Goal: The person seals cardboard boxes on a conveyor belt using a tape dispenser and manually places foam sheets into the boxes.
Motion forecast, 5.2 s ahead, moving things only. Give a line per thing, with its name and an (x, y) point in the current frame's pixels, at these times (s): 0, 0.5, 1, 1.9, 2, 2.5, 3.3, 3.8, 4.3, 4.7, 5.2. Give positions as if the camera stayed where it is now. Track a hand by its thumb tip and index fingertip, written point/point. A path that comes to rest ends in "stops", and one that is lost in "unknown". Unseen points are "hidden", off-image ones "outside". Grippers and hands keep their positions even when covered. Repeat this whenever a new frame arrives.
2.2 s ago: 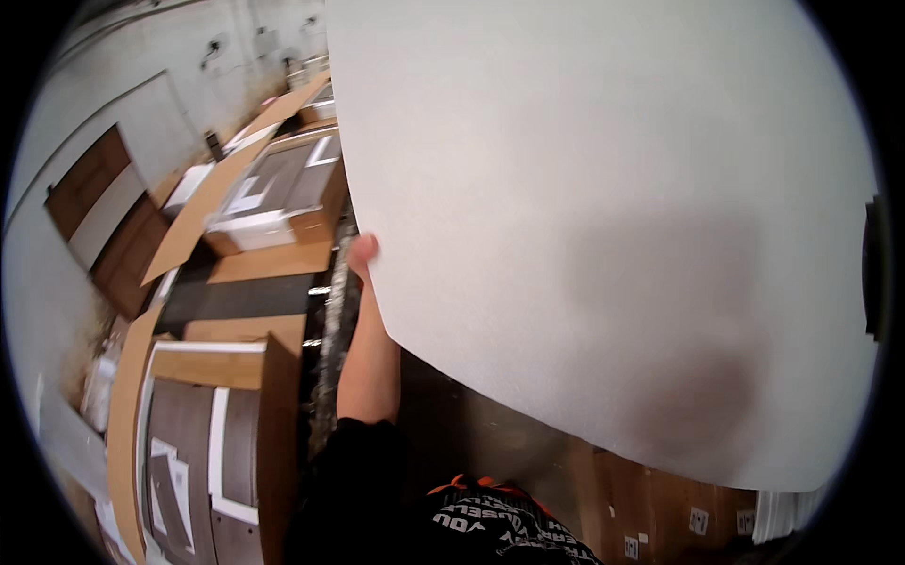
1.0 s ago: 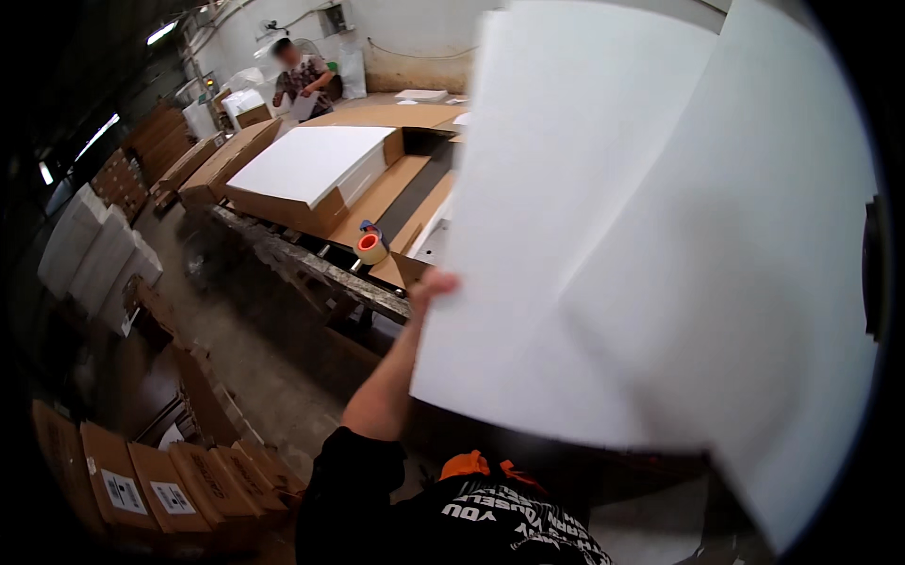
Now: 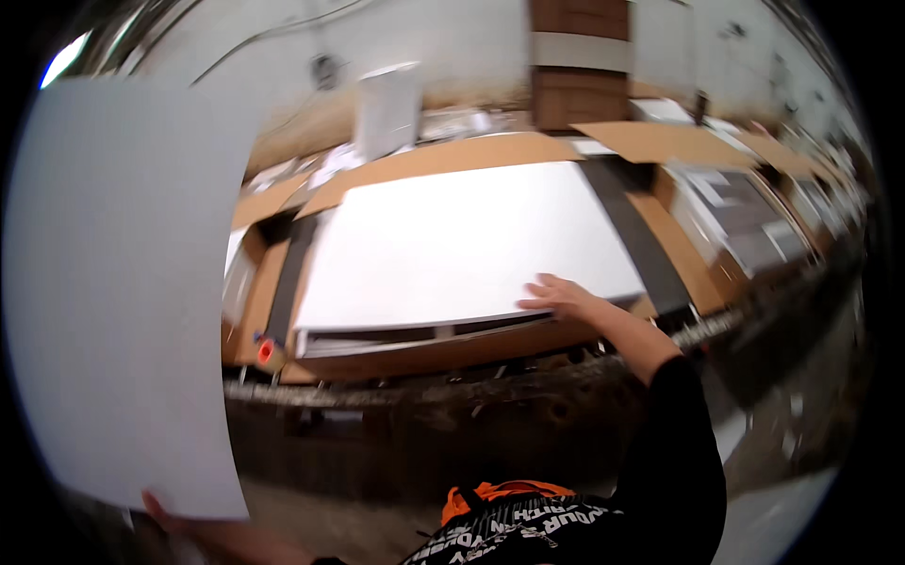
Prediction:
white foam sheet: (460, 240) (392, 239) (392, 239) (392, 239) (392, 239) (392, 239) (392, 239) (412, 245) (415, 268) (393, 278) (343, 274)
white foam sheet: (127, 297) (465, 169) (717, 195) (719, 212) (704, 208) stops
pair of white foam sheets: (124, 297) (447, 168) (686, 190) (722, 208) (729, 210) (780, 186) (680, 113) (680, 113) hidden hidden hidden
left hand: (149, 489)/(149, 456) (342, 332)/(361, 290) (644, 259)/(651, 226) (695, 221)/(668, 218) (693, 215)/(669, 211) (664, 250)/(635, 254) (652, 383)/(632, 392) (549, 512)/(535, 516) (444, 497)/(433, 494) (399, 467)/(392, 459) (263, 476)/(260, 469)
right hand: (552, 306)/(518, 306) (755, 216)/(732, 198) (812, 331)/(814, 307) (757, 238)/(754, 249) (771, 237)/(765, 243) (833, 216)/(828, 215) (709, 205)/(703, 190) (481, 310)/(462, 281) (507, 321)/(477, 306) (508, 324)/(499, 315) (273, 389)/(257, 378)

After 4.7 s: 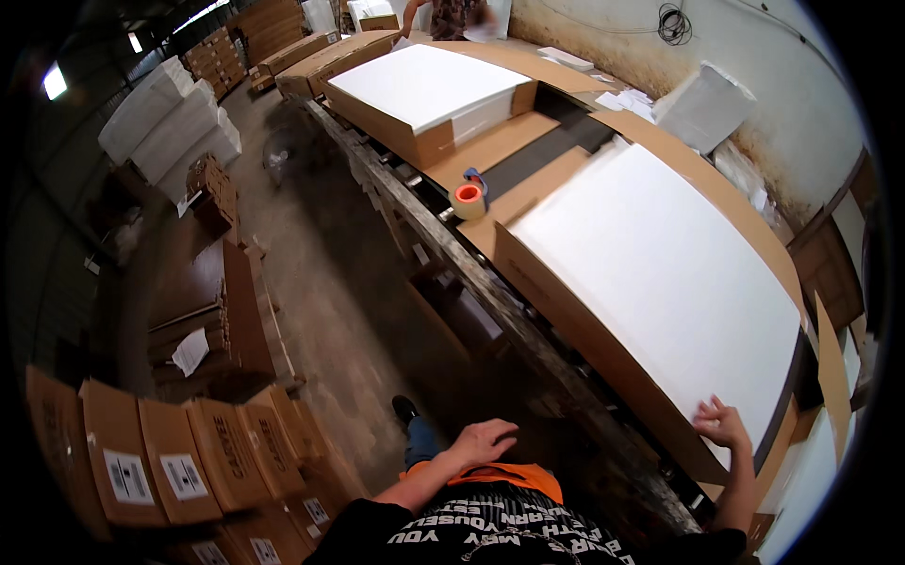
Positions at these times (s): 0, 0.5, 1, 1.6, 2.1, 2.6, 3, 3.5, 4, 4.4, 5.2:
white foam sheet: (665, 282) (551, 179) stops
blue and orange tape dispenser: (470, 196) (470, 196) (484, 199) (459, 170) (459, 170) (459, 170) (459, 170) (459, 170) (459, 170) (461, 211) (389, 144)
large GARVEE cardboard box: (428, 96) (428, 96) (428, 96) (418, 105) (420, 107) (432, 110) (433, 116) (437, 116) (442, 113) (431, 115) (422, 118)
left hand: (512, 441)/(514, 427) (376, 316)/(379, 305) (336, 203)/(338, 190) (350, 104)/(350, 94) (359, 104)/(364, 101) (356, 101)/(383, 69) (365, 126)/(391, 110) (385, 131)/(408, 120) (382, 131)/(407, 118) (383, 133)/(408, 121) (388, 138)/(410, 127)
right hand: (696, 430)/(698, 415) (482, 259)/(477, 234) (475, 230)/(487, 201) (382, 139)/(396, 119) (377, 148)/(400, 128) (381, 145)/(418, 128) (393, 146)/(403, 141) (410, 127)/(416, 129) (434, 142)/(436, 144) (465, 221)/(485, 226) (390, 150)/(400, 156)

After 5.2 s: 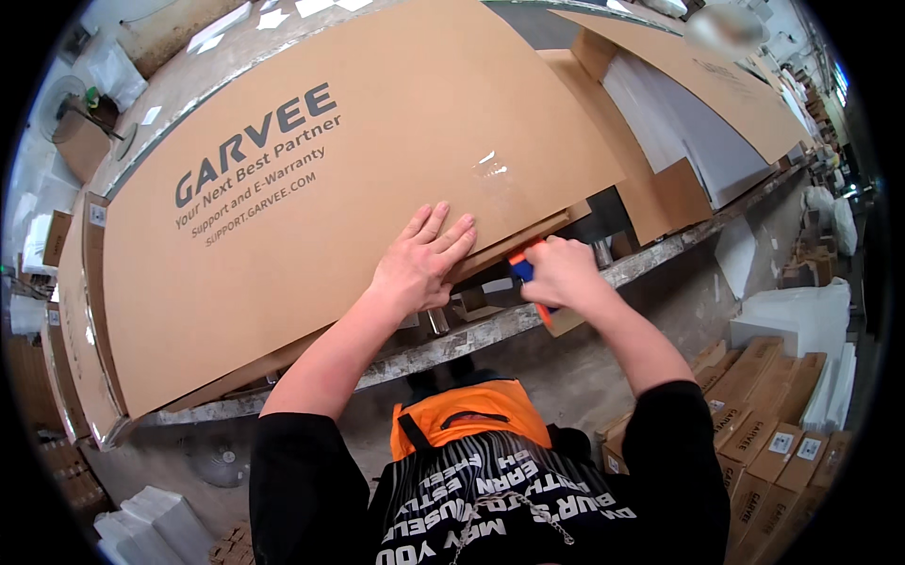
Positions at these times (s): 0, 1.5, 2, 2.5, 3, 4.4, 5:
blue and orange tape dispenser: (544, 287) hidden hidden (489, 226) (489, 226) (437, 381) (401, 428)
large GARVEE cardboard box: (346, 205) (316, 264) (322, 267) (327, 222) (336, 200) (345, 196) (325, 186)
left hand: (443, 285)/(470, 231) (213, 394)/(214, 378) (227, 415)/(230, 410) (234, 397)/(224, 392) (305, 374)/(288, 308) (318, 368)/(318, 313) (246, 396)/(217, 349)
right hand: (539, 288)/(546, 273) (199, 114)/(215, 92) (195, 136)/(212, 123) (341, 351)/(319, 318) (382, 312)/(391, 292) (418, 391)/(430, 359) (392, 437)/(393, 397)

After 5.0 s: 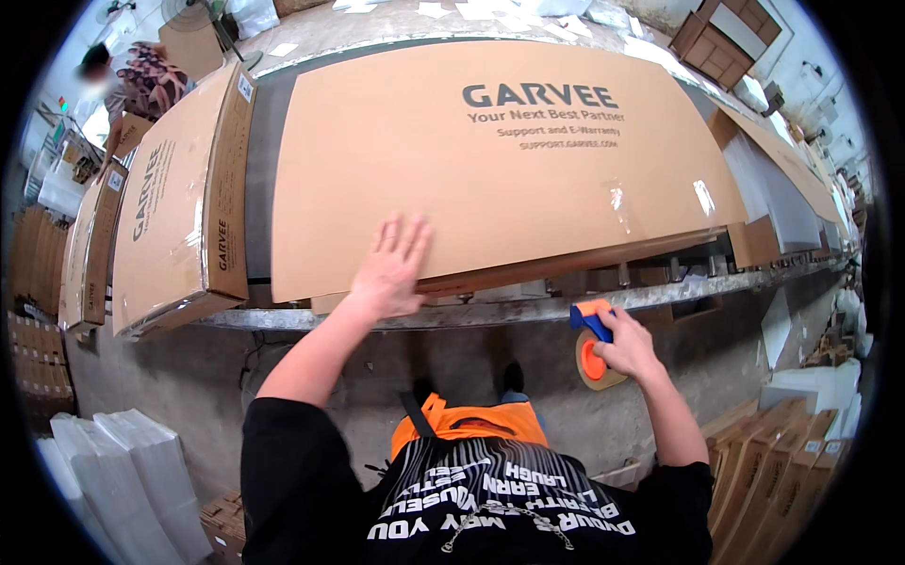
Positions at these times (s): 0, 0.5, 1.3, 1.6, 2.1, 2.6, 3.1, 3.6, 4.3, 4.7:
blue and orange tape dispenser: (595, 346) (483, 305) (517, 320) (519, 322) (585, 260) (563, 277) (588, 273) (688, 264) (668, 266) (719, 246)
large GARVEE cardboard box: (495, 162) (496, 173) (490, 173) (490, 173) (490, 173) (490, 173) (490, 173) (490, 173) (490, 173) (505, 180)
left hand: (437, 292)/(442, 227) (405, 289)/(400, 221) (470, 297)/(497, 301) (459, 303)/(494, 304) (328, 306)/(327, 310) (293, 306)/(262, 307) (325, 288)/(307, 269) (680, 245)/(671, 201) (577, 272)/(581, 202) (470, 314)/(437, 255)
right hand: (597, 346)/(602, 311) (437, 297)/(458, 276) (560, 339)/(531, 307) (577, 335)/(547, 317) (623, 276)/(586, 261) (600, 286)/(566, 261) (643, 279)/(632, 267) (718, 257)/(714, 253) (708, 269)/(706, 230) (737, 250)/(729, 236)

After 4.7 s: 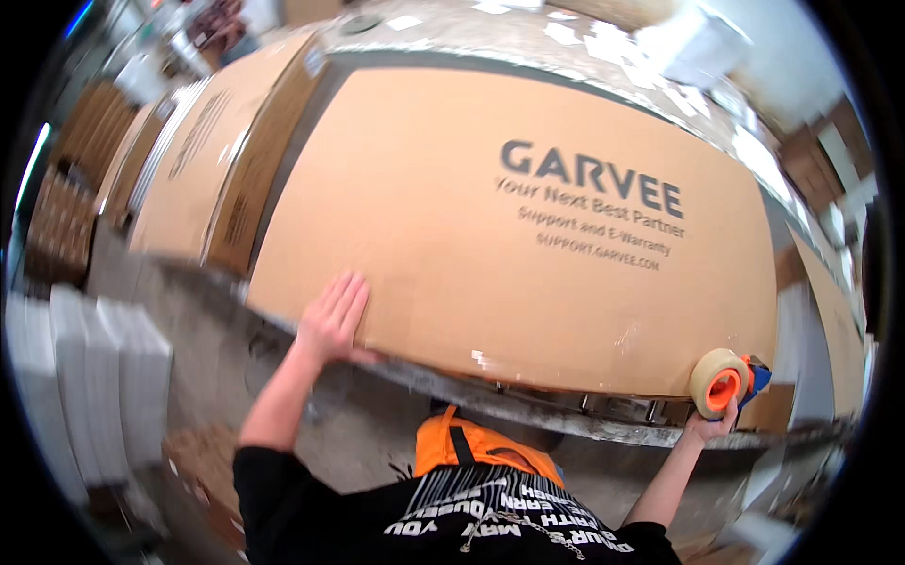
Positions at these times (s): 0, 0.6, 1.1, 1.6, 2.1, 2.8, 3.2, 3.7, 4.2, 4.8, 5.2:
blue and orange tape dispenser: (727, 381) (655, 300) (547, 340) (547, 340) (547, 340) (547, 340) (547, 340) (547, 340) (547, 340) (702, 432) (715, 436)
large GARVEE cardboard box: (523, 233) (543, 197) (535, 216) (526, 218) (545, 233) (547, 264) (517, 273) (514, 260) (519, 245) (512, 239) (522, 248)
left hand: (383, 359)/(362, 293) (366, 226)/(374, 168) (629, 338)/(628, 299) (637, 325)/(637, 288) (533, 376)/(534, 324) (451, 449)/(489, 423) (445, 430)/(476, 395) (471, 462)/(503, 421) (584, 427)/(619, 381) (602, 420)/(632, 376) (632, 420)/(666, 363)
right hand: (736, 401)/(736, 380) (665, 298)/(677, 284) (705, 199)/(713, 186) (708, 170)/(714, 181) (730, 300)/(729, 310) (642, 481)/(667, 473) (652, 445)/(679, 433) (661, 444)/(645, 429) (682, 365)/(721, 378) (702, 404)/(703, 365) (703, 409)/(700, 391)

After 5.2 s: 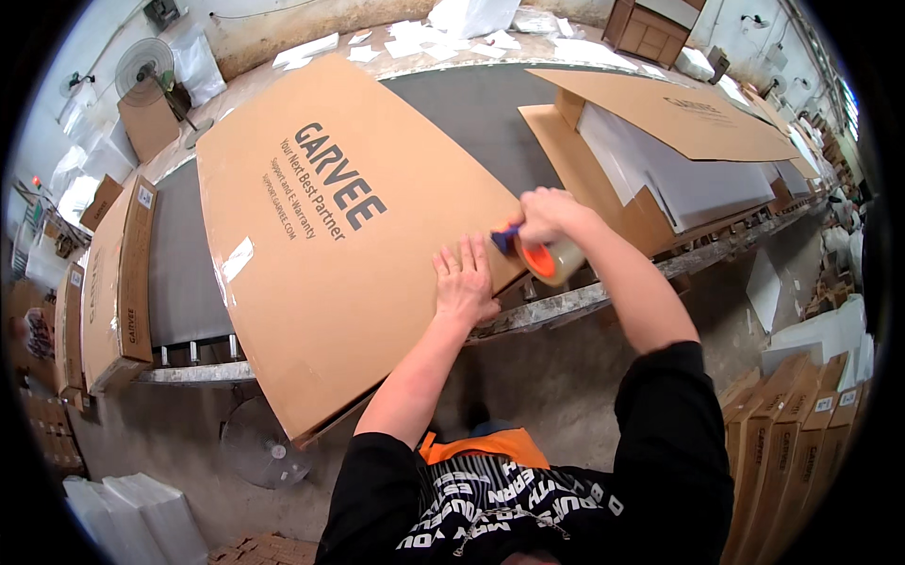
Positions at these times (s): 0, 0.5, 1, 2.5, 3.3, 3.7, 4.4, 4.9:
blue and orange tape dispenser: (540, 251) (502, 306) (524, 382) (577, 268) (439, 387) (383, 414) (259, 373) (314, 416)
large GARVEE cardboard box: (346, 240) (342, 236) (349, 239) (334, 251) (328, 238) stops
left hand: (494, 301)/(475, 235) (483, 299)/(507, 232) (392, 367)/(391, 309) (287, 445)/(259, 397) (518, 288)/(512, 282) (399, 369)/(403, 356) (284, 435)/(306, 430) (276, 447)/(311, 407)
right hand: (534, 244)/(526, 233) (527, 323)/(524, 308) (517, 402)/(520, 371) (595, 263)/(574, 243) (481, 369)/(477, 331) (354, 443)/(378, 405) (236, 417)/(243, 394) (300, 466)/(316, 437)

